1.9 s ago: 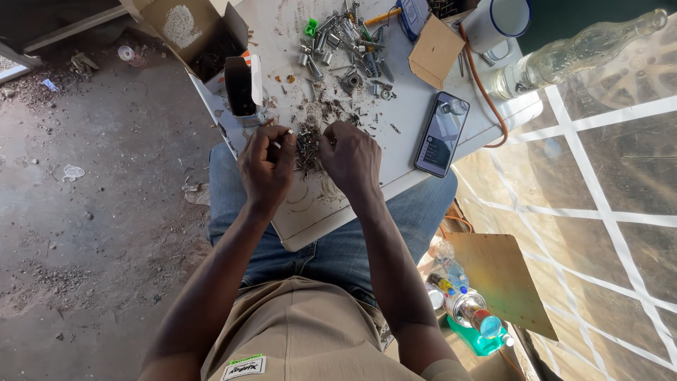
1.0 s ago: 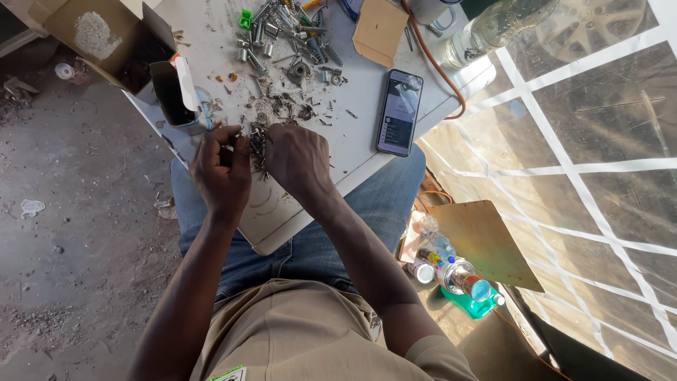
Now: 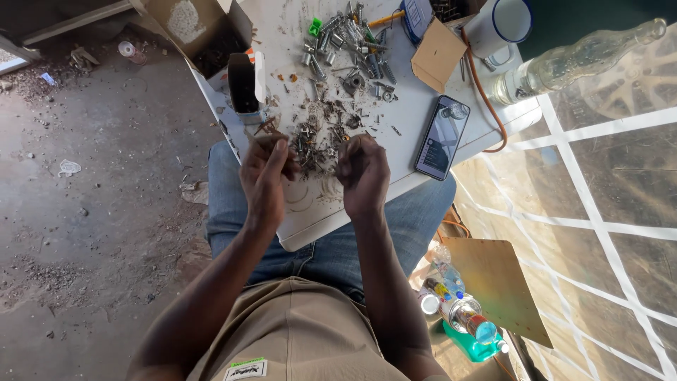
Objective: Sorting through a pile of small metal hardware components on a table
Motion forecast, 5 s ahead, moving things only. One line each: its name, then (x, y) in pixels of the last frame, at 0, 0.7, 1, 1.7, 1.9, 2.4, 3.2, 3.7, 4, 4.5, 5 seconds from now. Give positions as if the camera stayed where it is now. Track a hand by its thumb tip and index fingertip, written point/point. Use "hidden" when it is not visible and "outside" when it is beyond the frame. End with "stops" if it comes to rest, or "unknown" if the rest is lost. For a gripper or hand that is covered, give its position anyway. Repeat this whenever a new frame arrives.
pile of small nails and screws: (315, 146) (315, 146) (315, 146) (315, 146) (315, 148) (302, 154) (266, 150) stops
thin silver nail: hidden (345, 149) (341, 143) (336, 153) (333, 156) (331, 157) (336, 125) (337, 126) (339, 135) (325, 146) (341, 140)
small orange fitting: (344, 137) (344, 137) (344, 137) (344, 137) (344, 137) hidden hidden hidden hidden (317, 136) (330, 131)
left hand: (280, 143)/(286, 140) (279, 171)/(289, 178) (284, 169)/(291, 179) (303, 144)/(310, 142) (307, 142)/(316, 139) (296, 141)/(302, 147) (289, 153)/(292, 160) (287, 148)/(294, 157) (300, 139)/(307, 143) (314, 142)/(315, 137) (310, 141)/(317, 141)
right hand: (365, 142)/(352, 149) (347, 158)/(356, 154) (347, 152)/(348, 152) (345, 154)/(347, 152) (342, 158)/(343, 154) (341, 160)/(343, 156) (345, 134)/(339, 131) (348, 134)/(345, 129) (347, 142)/(349, 138) (335, 149)/(340, 143) (352, 145)/(354, 142)

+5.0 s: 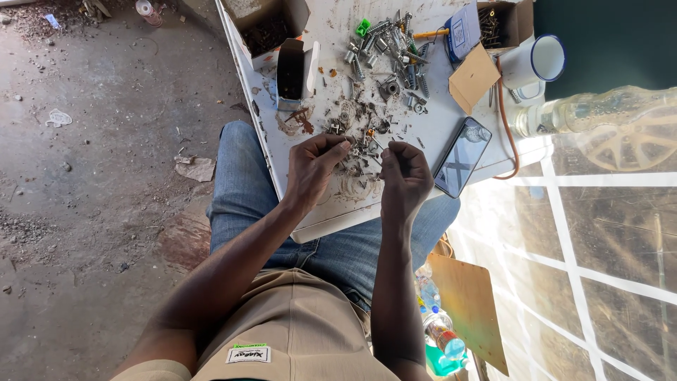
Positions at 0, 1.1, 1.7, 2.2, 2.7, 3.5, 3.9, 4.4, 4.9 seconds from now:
thin silver nail: (378, 144) (366, 146) (383, 126) (384, 124) (361, 140) (362, 151) (362, 156) (362, 148) hidden
small orange fitting: (369, 133) hidden hidden hidden (347, 139) (365, 140) stops
left hand: (348, 139)/(354, 141) (356, 147)/(355, 150) (334, 152)/(339, 152) (329, 128)/(347, 145) (355, 140)/(355, 140) (360, 157)/(364, 161) (352, 148)/(357, 148) (355, 140)/(357, 140) (312, 130)/(326, 156)
right hand: (387, 151)/(390, 149) (380, 150)/(383, 151) (396, 135)/(399, 133) (398, 132)/(400, 131) (376, 143)/(379, 149) (353, 146)/(356, 147) (378, 154)/(368, 153) (372, 150)/(368, 149) (326, 167)/(326, 159)

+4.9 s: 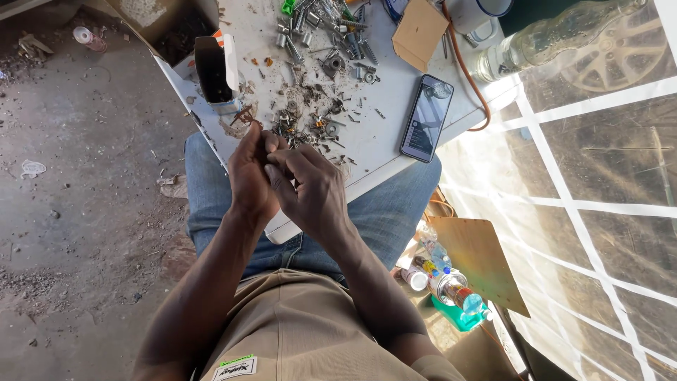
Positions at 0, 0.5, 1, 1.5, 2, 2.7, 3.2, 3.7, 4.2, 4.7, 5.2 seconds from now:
pile of small nails and screws: (305, 129) (305, 129) (290, 137) (284, 137) (277, 128) (266, 129) (277, 131) (263, 127) (277, 123) (286, 120) (296, 130)
left hand: (253, 127)/(275, 152) (233, 119)/(255, 142) (235, 154)/(246, 146) (250, 153)/(270, 156) (221, 145)/(236, 174) (235, 145)/(260, 165) (215, 146)/(233, 171) (235, 146)/(258, 162) (219, 147)/(237, 172) (225, 146)/(244, 170) (246, 137)/(264, 160)
right hand: (270, 165)/(268, 157) (339, 143)/(341, 136) (307, 154)/(308, 152) (305, 147)/(305, 151) (274, 156)/(271, 155) (262, 155)/(260, 152) (271, 173)/(258, 171) (260, 164)/(255, 161) (267, 156)/(255, 145) (284, 158)/(268, 133) (293, 154)/(283, 141)

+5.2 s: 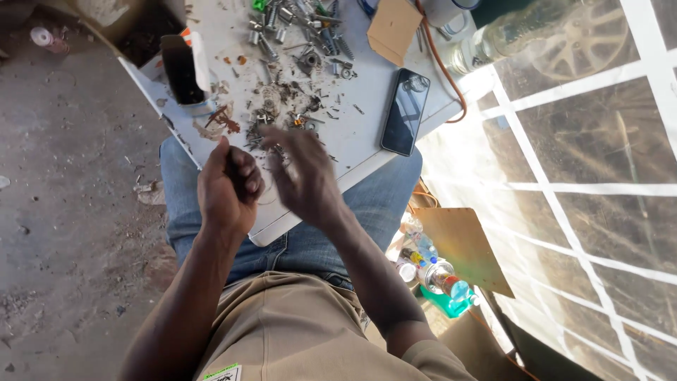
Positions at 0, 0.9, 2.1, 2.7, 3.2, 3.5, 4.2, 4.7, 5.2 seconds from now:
pile of small nails and screws: (271, 127) (271, 127) (257, 138) (252, 136) (260, 135) stops
small orange fitting: (298, 122) (298, 122) (298, 122) (298, 122) (298, 122) (298, 122) (285, 127) (290, 136) (300, 139)
left hand: (222, 140)/(243, 162) (227, 147)/(249, 142) (186, 142)/(208, 169) (189, 137)/(215, 162) (196, 133)/(221, 152) (197, 134)/(220, 154) (267, 136)/(271, 129) (278, 142)/(288, 141) (273, 140)/(281, 134)
right hand: (271, 155)/(260, 142) (308, 151)/(307, 126) (284, 131)/(280, 109) (278, 123)/(265, 98) (308, 123)/(310, 112) (310, 127)/(314, 123) (301, 137)/(301, 136) (284, 147)/(279, 138) (300, 142)/(290, 140)

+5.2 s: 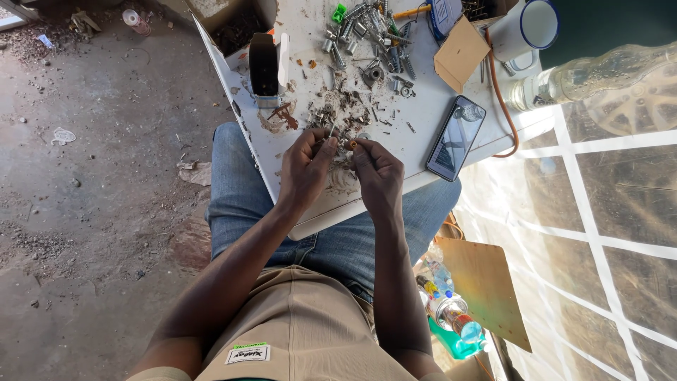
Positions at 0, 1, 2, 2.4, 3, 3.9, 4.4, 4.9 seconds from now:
small orange fitting: (352, 144) (348, 153) (369, 117) (331, 134) (348, 124) stops
left hand: (333, 140)/(340, 135) (346, 156)/(349, 145) (322, 135)/(333, 131) (331, 141)/(333, 136) (310, 137)/(322, 144) (311, 126)/(320, 123) (323, 130)/(327, 145) (333, 138)/(333, 156)
right hand: (357, 146)/(347, 142) (354, 159)/(347, 151) (376, 118)/(375, 127) (335, 136)/(336, 144) (340, 132)/(339, 141) (358, 100)/(358, 109) (349, 122)/(349, 130) (361, 124)/(352, 135)

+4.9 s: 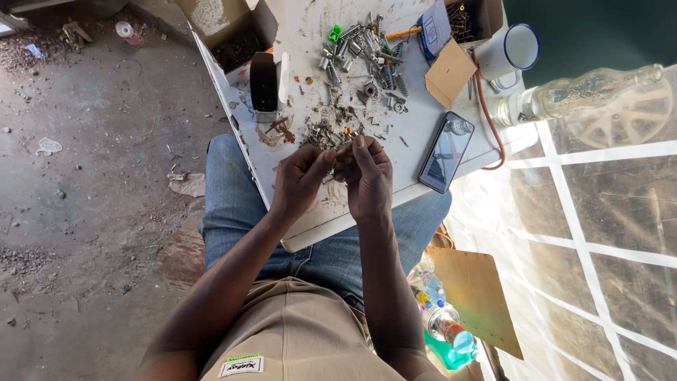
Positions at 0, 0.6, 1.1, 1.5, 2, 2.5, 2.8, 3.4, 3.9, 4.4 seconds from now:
small orange fitting: (347, 131) (347, 131) (333, 139) (323, 145) (329, 146) (331, 177) (337, 171) (338, 162) (360, 159) (323, 166)
left hand: (330, 151)/(330, 169) (276, 138)/(287, 156) (268, 154)/(272, 163) (268, 153)/(272, 162) (323, 155)/(321, 144) (286, 160)/(295, 161) (296, 151)/(306, 161) (292, 162)/(298, 163) (274, 144)/(278, 170) (281, 148)/(280, 174)
right hand: (357, 139)/(349, 149) (368, 150)/(354, 155) (357, 135)/(345, 140) (327, 149)/(331, 156) (333, 148)/(334, 157) (334, 178)/(336, 183) (339, 170)/(341, 178) (347, 164)/(345, 173) (371, 164)/(369, 172) (331, 166)/(335, 175)

